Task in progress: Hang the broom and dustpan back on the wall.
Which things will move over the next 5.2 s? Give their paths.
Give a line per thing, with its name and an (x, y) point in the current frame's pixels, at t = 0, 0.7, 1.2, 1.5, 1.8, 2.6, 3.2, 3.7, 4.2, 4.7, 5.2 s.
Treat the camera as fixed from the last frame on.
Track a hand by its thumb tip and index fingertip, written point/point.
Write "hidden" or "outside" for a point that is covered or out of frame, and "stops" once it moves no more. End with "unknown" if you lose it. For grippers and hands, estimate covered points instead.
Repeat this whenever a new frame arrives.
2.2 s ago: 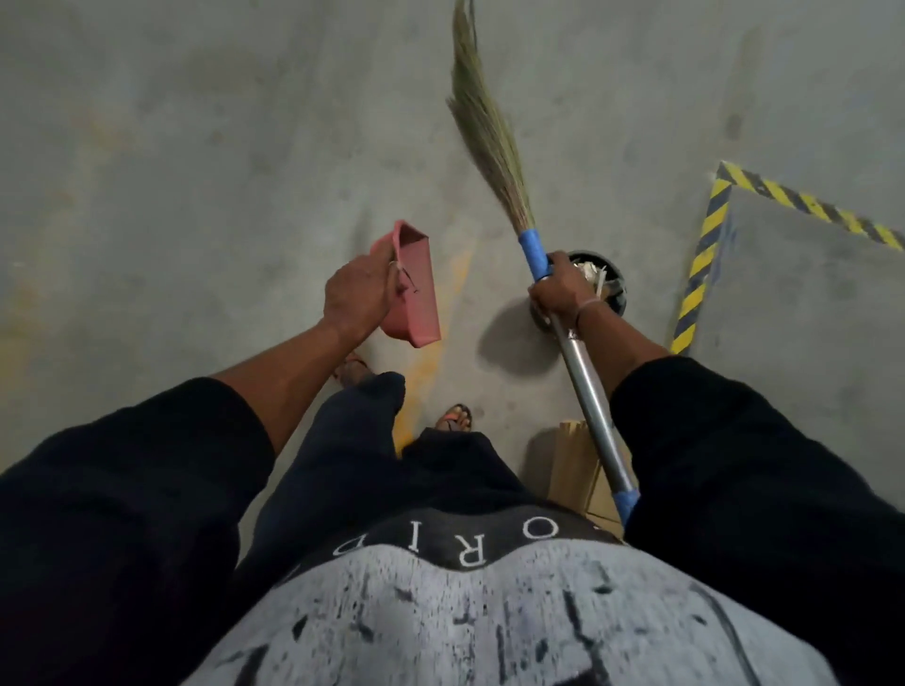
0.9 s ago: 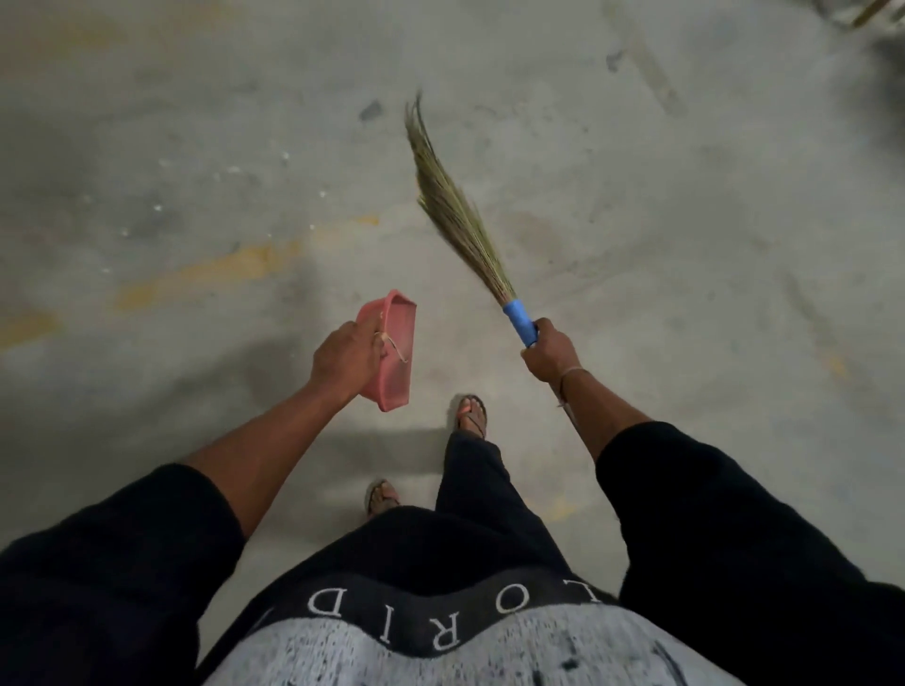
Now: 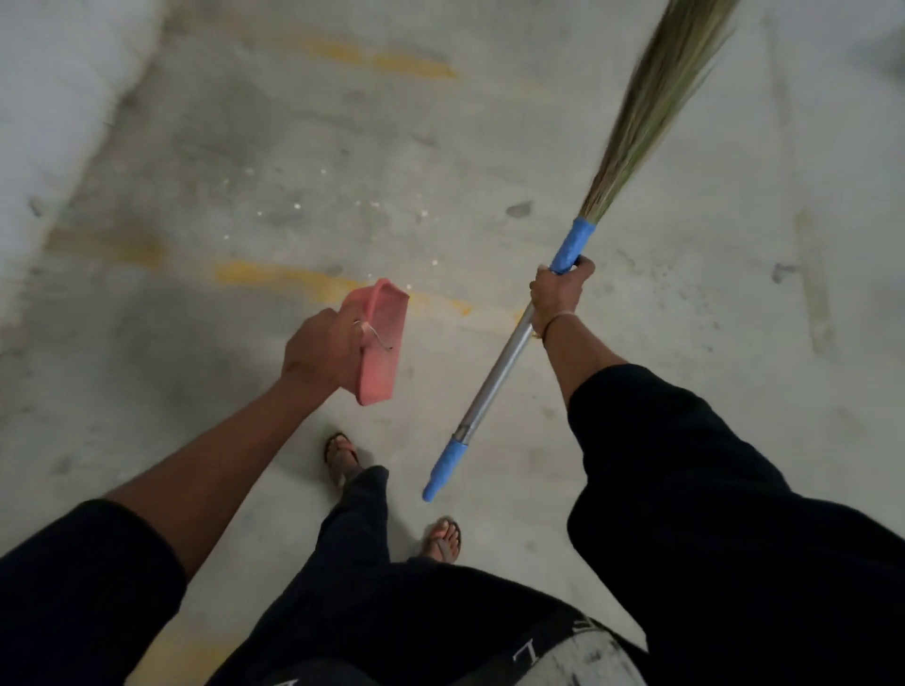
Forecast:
pink plastic dustpan: (378, 341) (242, 152) (230, 45) outside outside outside outside outside outside outside outside
grass broom with steel and blue handle: (573, 246) (487, 148) (445, 45) outside outside outside outside outside outside outside outside
left hand: (357, 323)/(356, 305) (214, 128)/(212, 129) outside/(190, 6) outside outside outside outside outside outside unknown
right hand: (540, 275)/(565, 263) (443, 148)/(478, 166) (428, 30)/(433, 47) outside outside outside outside outside outside outside outside

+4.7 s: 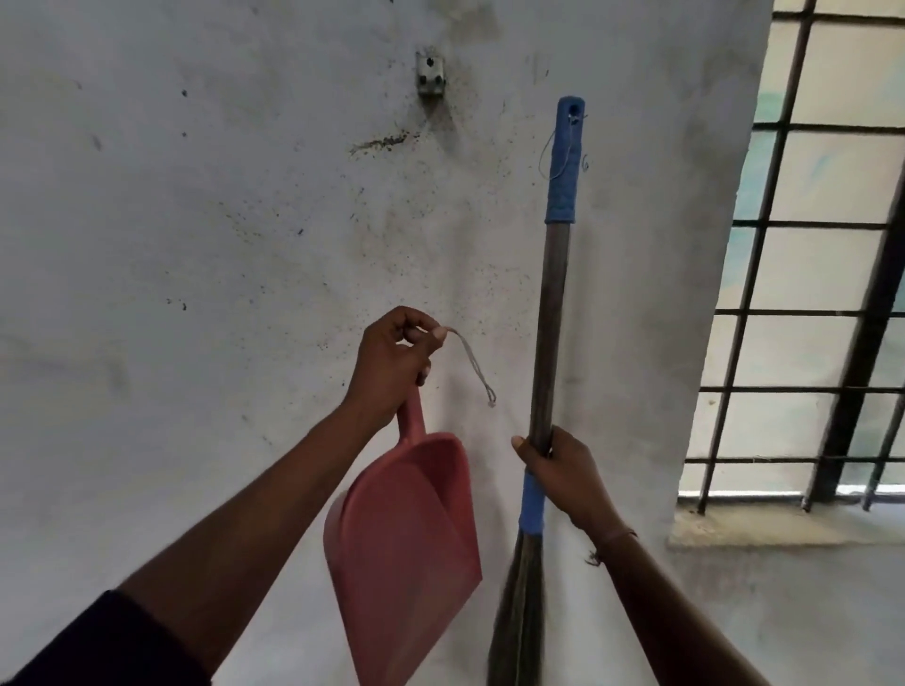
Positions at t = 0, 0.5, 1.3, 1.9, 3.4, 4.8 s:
pink plastic dustpan: (406, 545) (344, 477) (383, 305) (386, 360) (404, 405) (430, 406)
grass broom with steel and blue handle: (533, 495) (523, 467) (513, 446) (510, 417) (510, 404) (518, 417)
left hand: (444, 333)/(436, 334) (404, 246)/(402, 275) (416, 64)/(412, 85) (412, 129)/(412, 147) (434, 228)/(422, 220) (431, 46)/(432, 58)
right hand: (514, 438)/(530, 454) (504, 414)/(517, 426) (495, 394)/(513, 410) (491, 361)/(511, 373) (489, 342)/(506, 351) (496, 351)/(515, 360)

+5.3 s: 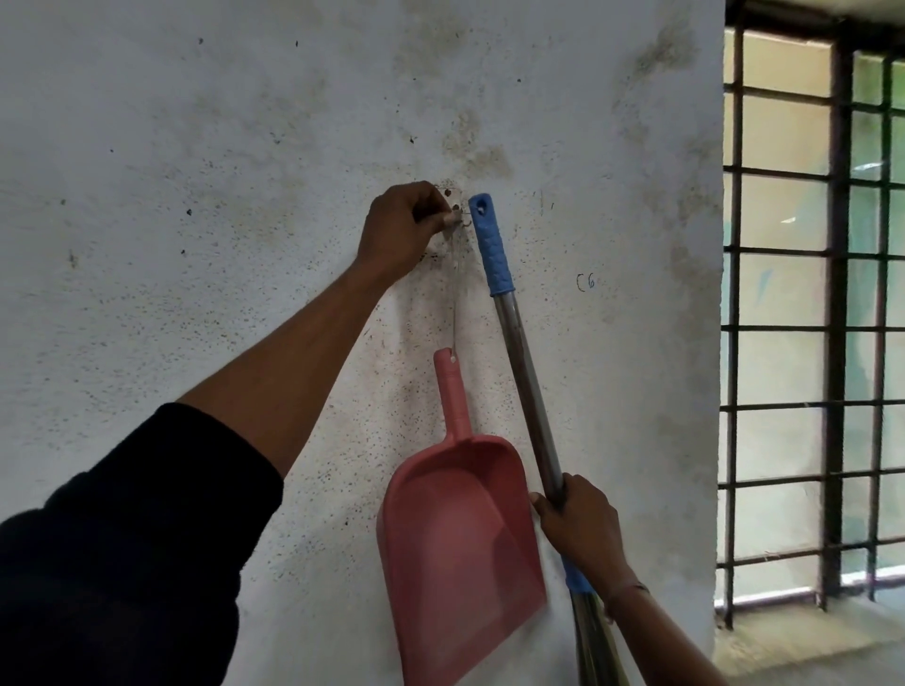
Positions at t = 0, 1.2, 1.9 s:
pink plastic dustpan: (458, 542) (435, 517) (413, 533)
grass broom with steel and blue handle: (574, 566) (552, 608) (529, 643)
left hand: (452, 216)/(443, 216) (449, 247)/(449, 244) (458, 389)/(437, 365)
right hand: (534, 494)/(552, 500) (533, 556)/(540, 552) (494, 581)/(513, 574)

